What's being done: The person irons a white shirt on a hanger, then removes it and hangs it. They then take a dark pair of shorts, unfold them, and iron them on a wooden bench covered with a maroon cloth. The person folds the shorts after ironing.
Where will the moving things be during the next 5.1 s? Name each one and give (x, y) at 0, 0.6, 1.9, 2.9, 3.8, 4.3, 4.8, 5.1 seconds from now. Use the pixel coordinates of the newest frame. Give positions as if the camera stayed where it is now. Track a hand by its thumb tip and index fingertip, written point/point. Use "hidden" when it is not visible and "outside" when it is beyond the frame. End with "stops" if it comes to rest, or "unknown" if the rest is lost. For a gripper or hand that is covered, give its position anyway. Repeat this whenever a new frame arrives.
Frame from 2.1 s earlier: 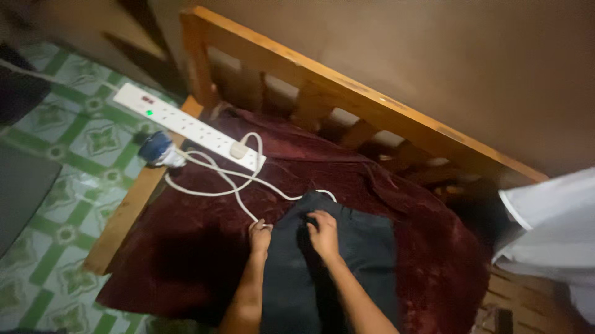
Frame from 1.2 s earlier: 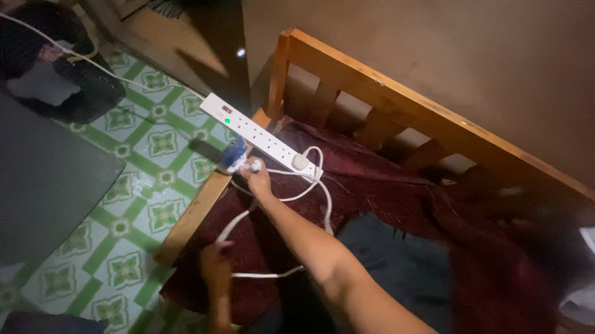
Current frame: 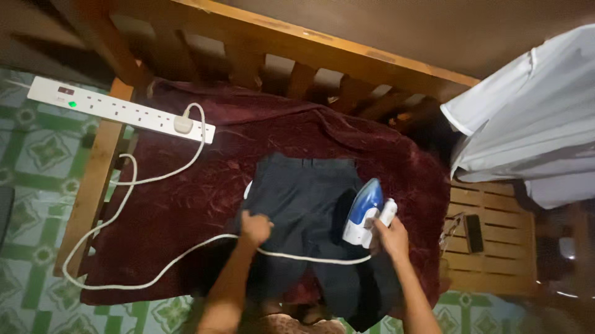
blue and white iron: (367, 212) (315, 197) (250, 201) (276, 205) (324, 171) (329, 184) (252, 211) (272, 213)
left hand: (270, 224)/(264, 222) (261, 172)/(253, 166) (237, 220)/(232, 219) (250, 204)/(240, 201) (243, 200)/(238, 199) (240, 201)/(238, 199) (237, 236)/(231, 231) (226, 238)/(225, 238)
right hand: (373, 219)/(374, 220) (319, 201)/(327, 198) (261, 211)/(261, 196) (286, 216)/(285, 195) (327, 182)/(333, 168) (335, 194)/(339, 178) (267, 220)/(259, 204) (287, 221)/(277, 208)

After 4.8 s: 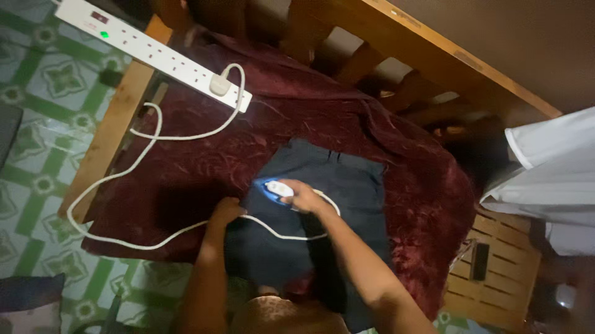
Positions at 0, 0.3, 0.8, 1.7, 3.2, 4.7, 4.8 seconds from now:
blue and white iron: (276, 191) (298, 198) (269, 190) (342, 206) (363, 172) (299, 169) (324, 180)
left hand: (249, 209)/(243, 202) (237, 208)/(235, 208) (240, 206)/(236, 202) (266, 181)/(258, 178) (260, 181)/(251, 175) (250, 190)/(245, 187) (252, 191)/(248, 189)
right hand: (285, 202)/(280, 184) (306, 208)/(298, 191) (277, 202)/(273, 183) (344, 209)/(351, 195) (361, 181)/(372, 169) (302, 180)/(306, 162) (323, 190)/(329, 173)

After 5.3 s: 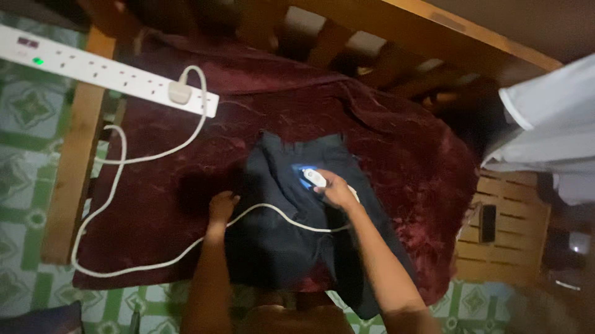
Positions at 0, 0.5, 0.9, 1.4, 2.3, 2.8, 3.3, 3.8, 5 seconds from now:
blue and white iron: (311, 178) (373, 199) (406, 214) (447, 243) (306, 308) outside outside outside (11, 164)
dark shorts: (299, 212) (301, 209) (319, 210) (343, 141) (298, 143) stops
white iron cord: (121, 272) (121, 272) (121, 272) (121, 272) (135, 267) (129, 269) (96, 277) (104, 277) outside
left hand: (241, 194)/(234, 190) (254, 181)/(237, 170) (301, 160)/(293, 156) outside (228, 206)/(232, 201) (214, 252)/(225, 242) (81, 221)/(91, 210) (70, 192)/(76, 177) (181, 201)/(193, 193)
right hand: (316, 190)/(316, 173) (373, 208)/(379, 198) (396, 223)/(409, 211) (417, 230)/(431, 223) (313, 260)/(321, 246) (99, 173)/(97, 158) (78, 157)/(79, 146) (77, 166)/(80, 142) (267, 203)/(268, 189)

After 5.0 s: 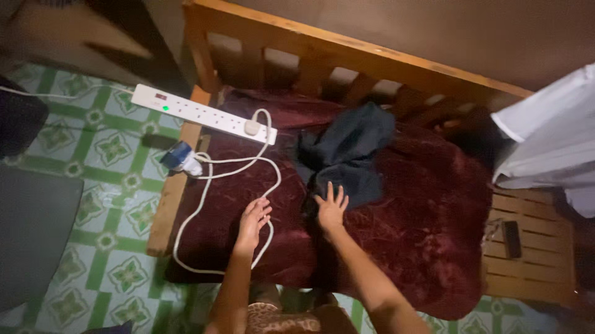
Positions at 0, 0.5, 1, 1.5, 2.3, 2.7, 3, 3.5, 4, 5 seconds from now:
dark shorts: (346, 155) (336, 166) (414, 149) (432, 138) (406, 150) (387, 165) (374, 191) (375, 183) (385, 191) (377, 203)
white iron cord: (218, 271) (234, 302) stops
left hand: (258, 203)/(264, 199) (300, 189)/(309, 189) (365, 133)/(359, 119) (368, 137)/(375, 102) (426, 168)/(428, 144) (419, 171)/(417, 166) (434, 172)/(432, 166) (375, 176)/(382, 151) (429, 185)/(449, 150) (432, 171)/(463, 154)
right hand: (320, 207)/(320, 195) (413, 182)/(404, 175) (527, 167)/(520, 156) (585, 129)/(593, 116) (524, 107)/(512, 96) (488, 116)/(486, 103) (451, 180)/(448, 156) (451, 143)/(454, 141) (461, 134)/(462, 125) (445, 175)/(440, 156)

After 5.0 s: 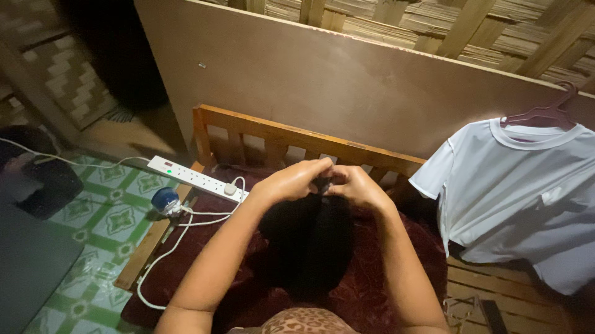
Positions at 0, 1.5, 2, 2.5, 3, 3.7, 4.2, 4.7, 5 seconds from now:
dark shorts: (309, 234) (308, 207) (311, 206) (302, 208) (307, 179) (351, 211) (322, 240) (308, 240) (305, 244)
left hand: (315, 187)/(327, 172) (272, 184)/(284, 165) (273, 195)/(287, 185) (321, 161)/(310, 141) (326, 127)/(323, 128) (280, 140)/(283, 147) (238, 235)/(226, 240) (220, 240)/(212, 241) (215, 244)/(210, 245)
right hand: (327, 192)/(322, 179) (379, 170)/(371, 161) (378, 149)/(372, 140) (342, 147)/(344, 129) (304, 218)/(310, 190) (431, 230)/(428, 226) (375, 263)/(379, 261) (390, 275)/(393, 280) (401, 271)/(403, 276)

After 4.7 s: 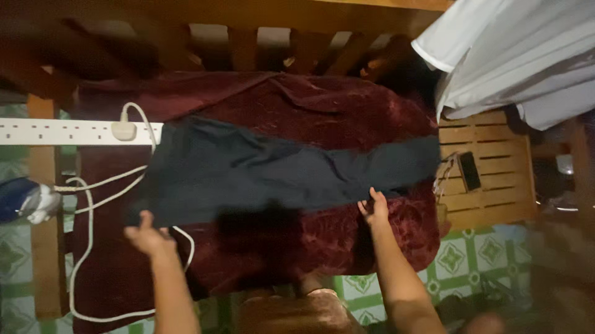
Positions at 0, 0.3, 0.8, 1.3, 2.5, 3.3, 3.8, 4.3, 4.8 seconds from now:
dark shorts: (270, 173) (267, 180) (258, 182) (240, 184) (230, 189) (237, 188) (269, 185) (269, 182) (276, 185)
left hand: (149, 212)/(139, 214) (144, 223)/(137, 224) (148, 230)/(132, 234) (271, 207)/(271, 202) (301, 194)/(298, 189) (298, 183)/(296, 178) (289, 198)/(287, 192) (242, 210)/(242, 208) (284, 180)/(274, 173)
right hand: (371, 186)/(373, 187) (383, 177)/(383, 179) (386, 177)/(391, 179) (319, 214)/(320, 213) (316, 196)/(318, 193) (333, 162)/(331, 159) (467, 157)/(465, 153) (302, 215)/(296, 199) (328, 198)/(325, 195)

